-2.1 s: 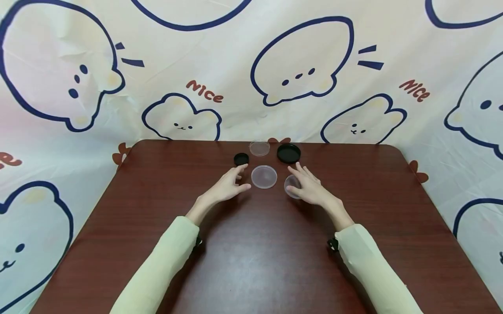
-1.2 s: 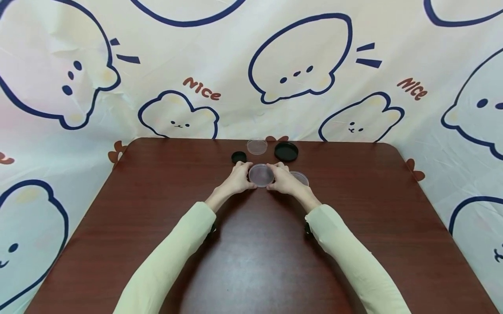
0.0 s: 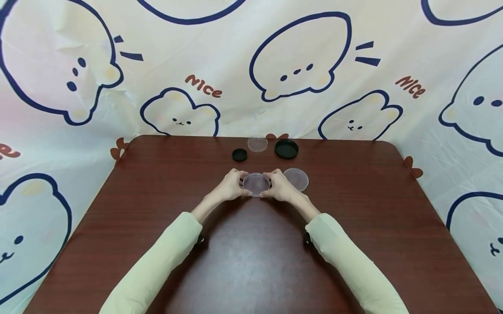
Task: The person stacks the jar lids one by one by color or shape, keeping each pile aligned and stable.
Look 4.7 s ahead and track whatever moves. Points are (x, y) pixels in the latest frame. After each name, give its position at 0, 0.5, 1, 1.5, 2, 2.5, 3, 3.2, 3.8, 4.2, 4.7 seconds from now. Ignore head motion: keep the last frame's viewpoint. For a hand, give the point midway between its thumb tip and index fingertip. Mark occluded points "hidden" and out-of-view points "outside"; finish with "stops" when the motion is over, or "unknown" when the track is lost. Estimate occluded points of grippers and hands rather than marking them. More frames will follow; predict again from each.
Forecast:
large translucent lid: (256, 184) (258, 192) (259, 194) (260, 194) (260, 194) (263, 194) (271, 198) stops
left hand: (246, 183) (249, 191) (250, 194) (248, 192) (251, 191) (252, 194) (260, 198) (262, 198) (263, 188) (276, 177) (286, 177)
right hand: (256, 183) (261, 192) (263, 193) (267, 189) (289, 179) (271, 194) (273, 197) (274, 196) (285, 190) (297, 179) (297, 178)

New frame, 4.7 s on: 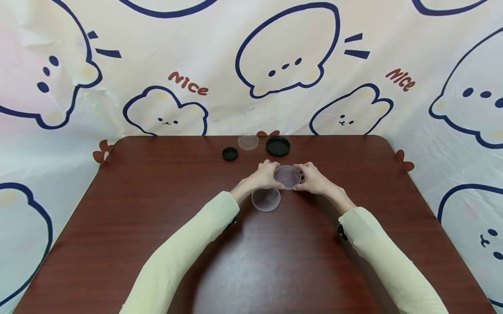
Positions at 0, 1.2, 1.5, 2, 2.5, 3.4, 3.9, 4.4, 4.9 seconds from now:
large translucent lid: (288, 177) (278, 174) (272, 181) (267, 195) stops
left hand: (277, 176) (270, 172) (263, 179) (258, 192) (256, 196) (258, 196) (256, 195) (255, 195) (245, 185)
right hand: (288, 177) (281, 175) (275, 180) (271, 193) (267, 196) (267, 194) (266, 194) (266, 193) (265, 187)

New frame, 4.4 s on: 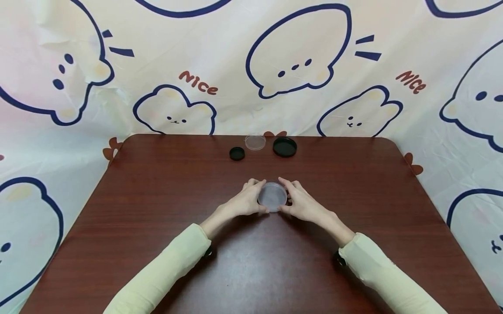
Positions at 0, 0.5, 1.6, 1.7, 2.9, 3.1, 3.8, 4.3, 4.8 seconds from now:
clear plastic lid: (255, 142) (255, 142) (255, 142) (255, 142) (254, 141) (254, 140) (258, 145) (258, 156) (263, 173)
left hand: (263, 195) (253, 185) (245, 144) (245, 142) (248, 142) (247, 141) (250, 146) (250, 157) (255, 174)
right hand: (274, 193) (273, 187) (257, 157) (256, 152) (253, 142) (253, 140) (256, 145) (257, 156) (264, 174)

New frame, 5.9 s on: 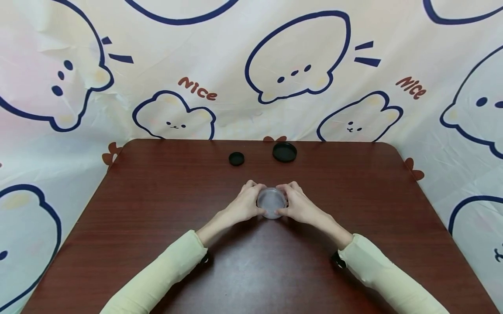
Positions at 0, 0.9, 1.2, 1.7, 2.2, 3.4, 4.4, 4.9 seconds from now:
large black lid: (284, 152) (284, 152) (284, 152) (284, 152) (284, 152) (285, 153) (280, 155) (271, 159)
left hand: (262, 201) (263, 201) (262, 201) (261, 199) (251, 187) (271, 150) (270, 155) (261, 158)
right hand: (271, 201) (271, 201) (270, 201) (270, 199) (278, 185) (285, 152) (281, 156) (273, 159)

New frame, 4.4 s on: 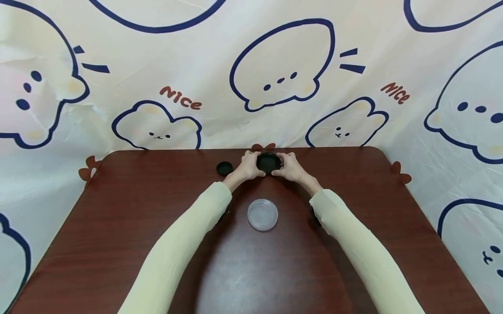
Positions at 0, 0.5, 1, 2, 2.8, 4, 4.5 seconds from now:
large black lid: (269, 162) (260, 167) (256, 169) stops
left hand: (259, 162) (250, 166) (247, 169) (246, 169) (247, 167) (215, 165) (216, 166)
right hand: (270, 163) (262, 167) (259, 168) (259, 169) (258, 168) (227, 164) (221, 166)

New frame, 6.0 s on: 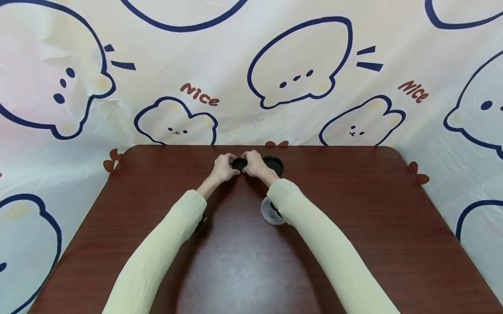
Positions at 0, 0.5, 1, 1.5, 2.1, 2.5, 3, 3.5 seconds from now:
small black lid: (239, 164) (243, 163) (248, 162) (257, 162) (267, 161) (269, 162) stops
left hand: (233, 164) (237, 164) (242, 163) (249, 162) (260, 161) (263, 161) stops
right hand: (236, 163) (240, 162) (246, 161) (254, 161) (265, 161) stops

